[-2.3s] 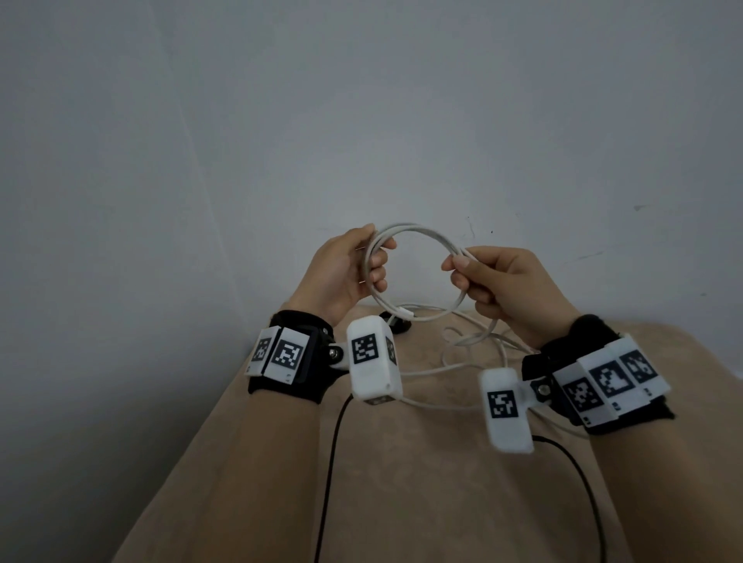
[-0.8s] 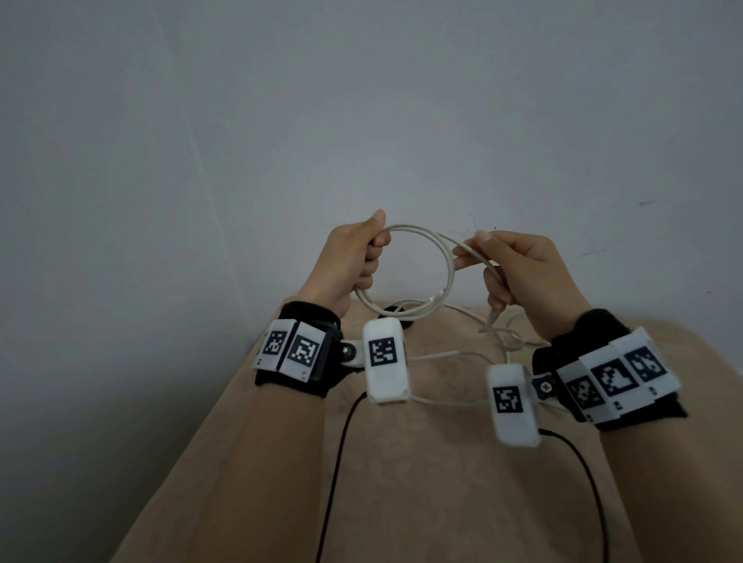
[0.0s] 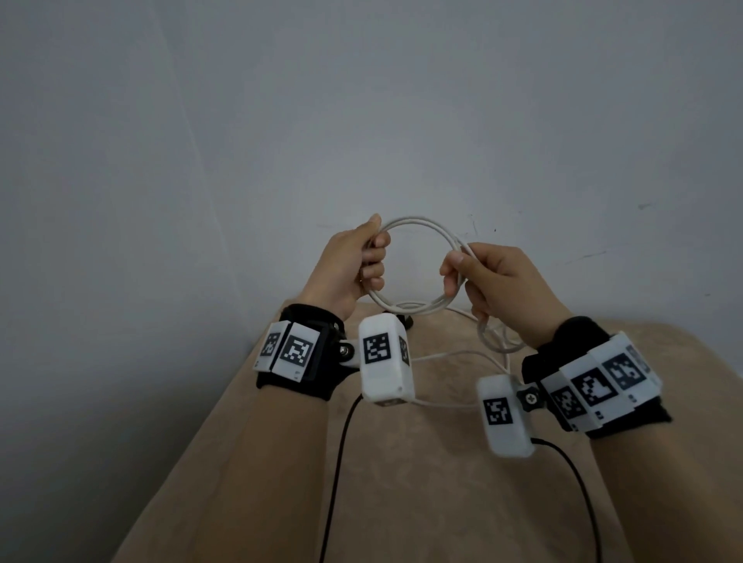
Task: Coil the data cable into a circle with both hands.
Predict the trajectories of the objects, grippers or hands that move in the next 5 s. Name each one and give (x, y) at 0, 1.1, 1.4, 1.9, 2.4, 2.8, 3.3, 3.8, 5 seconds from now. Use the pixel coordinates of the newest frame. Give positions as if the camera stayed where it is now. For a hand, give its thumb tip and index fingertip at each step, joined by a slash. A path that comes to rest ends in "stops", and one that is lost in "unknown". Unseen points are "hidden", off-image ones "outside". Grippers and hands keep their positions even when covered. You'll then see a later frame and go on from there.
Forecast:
white data cable: (416, 267) (409, 295) (402, 281) (397, 279) (398, 274) (399, 273) (396, 270) (398, 266) (407, 260)
left hand: (378, 216)/(380, 244) (408, 227)/(391, 260) (379, 214)/(371, 247) (354, 211)/(353, 241) (348, 212)/(346, 240) (349, 212)/(347, 239) (348, 209)/(345, 236) (354, 205)/(352, 231) (366, 210)/(365, 236)
right hand: (455, 250)/(444, 277) (473, 240)/(454, 252) (467, 250)/(464, 271) (437, 300)/(438, 277) (485, 244)/(487, 267) (486, 244)/(485, 240) (506, 287)/(466, 266) (448, 294)/(435, 280) (453, 251)/(434, 277)

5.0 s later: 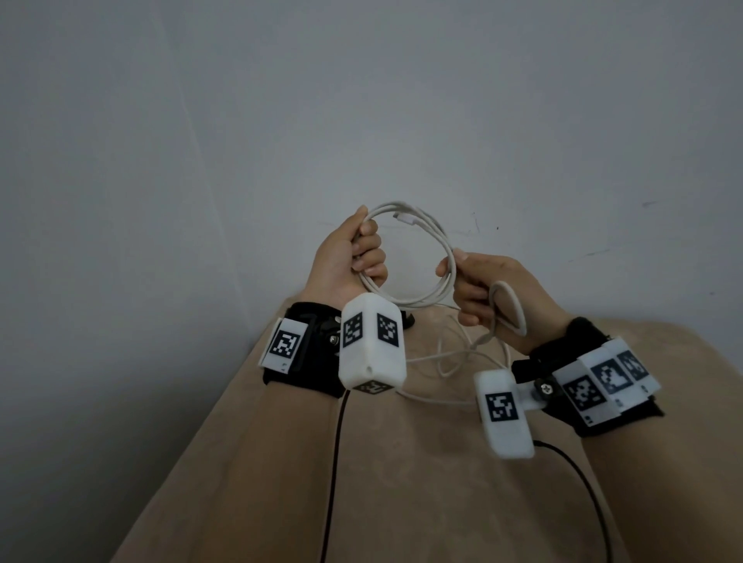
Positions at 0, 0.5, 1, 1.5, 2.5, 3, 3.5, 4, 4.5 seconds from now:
white data cable: (409, 258) (409, 260) (410, 305) (411, 313) (415, 283) (417, 304) (414, 309) (404, 278) (408, 277)
left hand: (368, 207)/(366, 233) (369, 209)/(367, 234) (387, 237)/(385, 276) (413, 228)/(401, 283) (399, 211)/(390, 251) (401, 243)/(409, 280) (422, 243)/(409, 277) (367, 215)/(373, 243) (371, 221)/(377, 253)
right hand: (455, 248)/(436, 275) (451, 256)/(445, 277) (436, 289)/(438, 310) (440, 283)/(437, 305) (447, 272)/(446, 284) (449, 276)/(450, 298) (451, 249)/(434, 277) (443, 283)/(447, 281) (468, 243)/(455, 251)

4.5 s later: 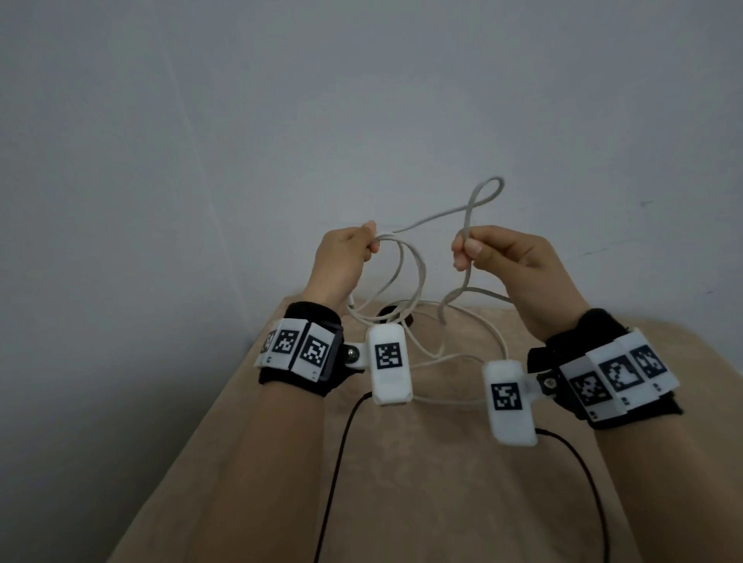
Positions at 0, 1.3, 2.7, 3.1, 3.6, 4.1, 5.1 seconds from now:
white data cable: (406, 276) (347, 262) (419, 242) (425, 243) (431, 245) (423, 275) (401, 259)
left hand: (370, 221)/(375, 252) (279, 206)/(295, 230) (377, 180)/(384, 208) (378, 188)/(390, 209) (384, 202)/(398, 220) (399, 222)/(400, 255) (370, 190)/(358, 228)
right hand: (467, 243)/(453, 250) (475, 268)/(462, 249) (432, 243)/(451, 254) (453, 242)/(455, 228) (474, 227)/(466, 219) (458, 238)/(442, 235) (452, 248)/(449, 235)

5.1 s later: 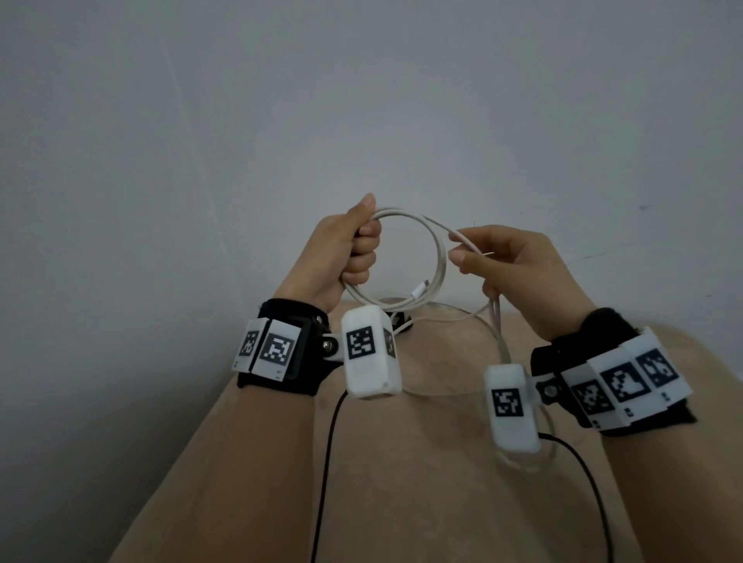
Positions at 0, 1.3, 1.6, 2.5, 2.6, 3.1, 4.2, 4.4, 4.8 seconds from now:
white data cable: (402, 262) (415, 320) (410, 311) (385, 273) (385, 273) (382, 267) (385, 266) (401, 266) (426, 261)
left hand: (370, 194)/(358, 231) (435, 263)/(413, 292) (420, 243)/(396, 270) (340, 209)/(331, 237) (335, 208)/(329, 237) (328, 207)/(326, 234) (346, 211)/(346, 239) (376, 206)/(368, 237) (394, 201)/(384, 235)
right hand: (453, 251)/(449, 238) (431, 284)/(427, 297) (448, 247)/(431, 259) (450, 274)/(440, 291) (446, 267)/(450, 286) (420, 281)/(429, 317) (416, 283)/(414, 275) (406, 285)/(403, 306) (428, 269)/(436, 290)

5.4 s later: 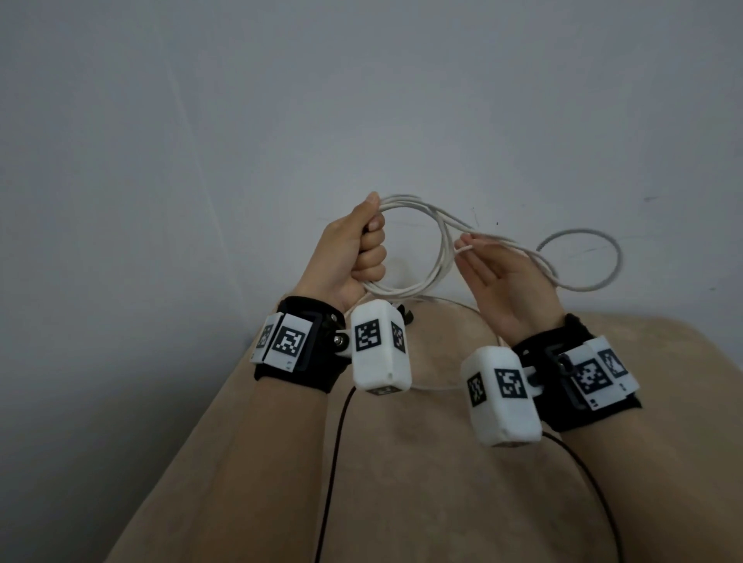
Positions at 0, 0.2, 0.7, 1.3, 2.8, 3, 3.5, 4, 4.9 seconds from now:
white data cable: (425, 248) (425, 247) (422, 259) (418, 261) (424, 299) (419, 293) (401, 287) (391, 288) (383, 280)
left hand: (377, 194)/(368, 227) (372, 192)/(367, 225) (374, 205)/(367, 234) (368, 210)/(364, 237) (428, 249)/(415, 281) (416, 239)/(404, 272) (388, 239)/(380, 271) (367, 241)/(362, 270) (349, 216)/(348, 247)
right hand: (474, 244)/(472, 234) (486, 242)/(484, 228) (470, 248)/(463, 235) (445, 254)/(429, 237) (434, 268)/(426, 262) (449, 239)/(427, 250) (544, 198)/(490, 232) (495, 242)/(498, 231) (500, 274)/(497, 247)

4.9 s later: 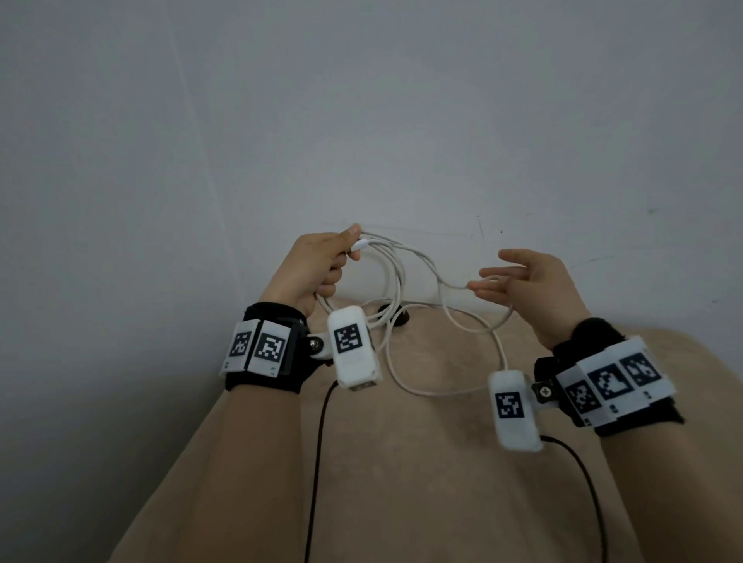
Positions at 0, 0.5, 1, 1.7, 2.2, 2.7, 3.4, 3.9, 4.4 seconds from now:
white data cable: (388, 286) (380, 281) (370, 274) (392, 292) (394, 305) (386, 301) (400, 301) (397, 289) (405, 282)
left hand: (356, 223)/(354, 253) (334, 221)/(336, 250) (323, 215)/(328, 245) (361, 251)/(357, 279) (352, 248)/(349, 272) (348, 231)/(346, 255) (390, 247)/(381, 267) (375, 221)/(371, 248) (379, 224)/(379, 251)
right hand: (503, 282)/(500, 255) (517, 243)/(495, 265) (462, 294)/(462, 321) (513, 224)/(532, 183) (478, 255)/(470, 314) (489, 266)/(471, 265) (434, 291)/(421, 287) (447, 253)/(437, 265) (446, 248)/(441, 282)

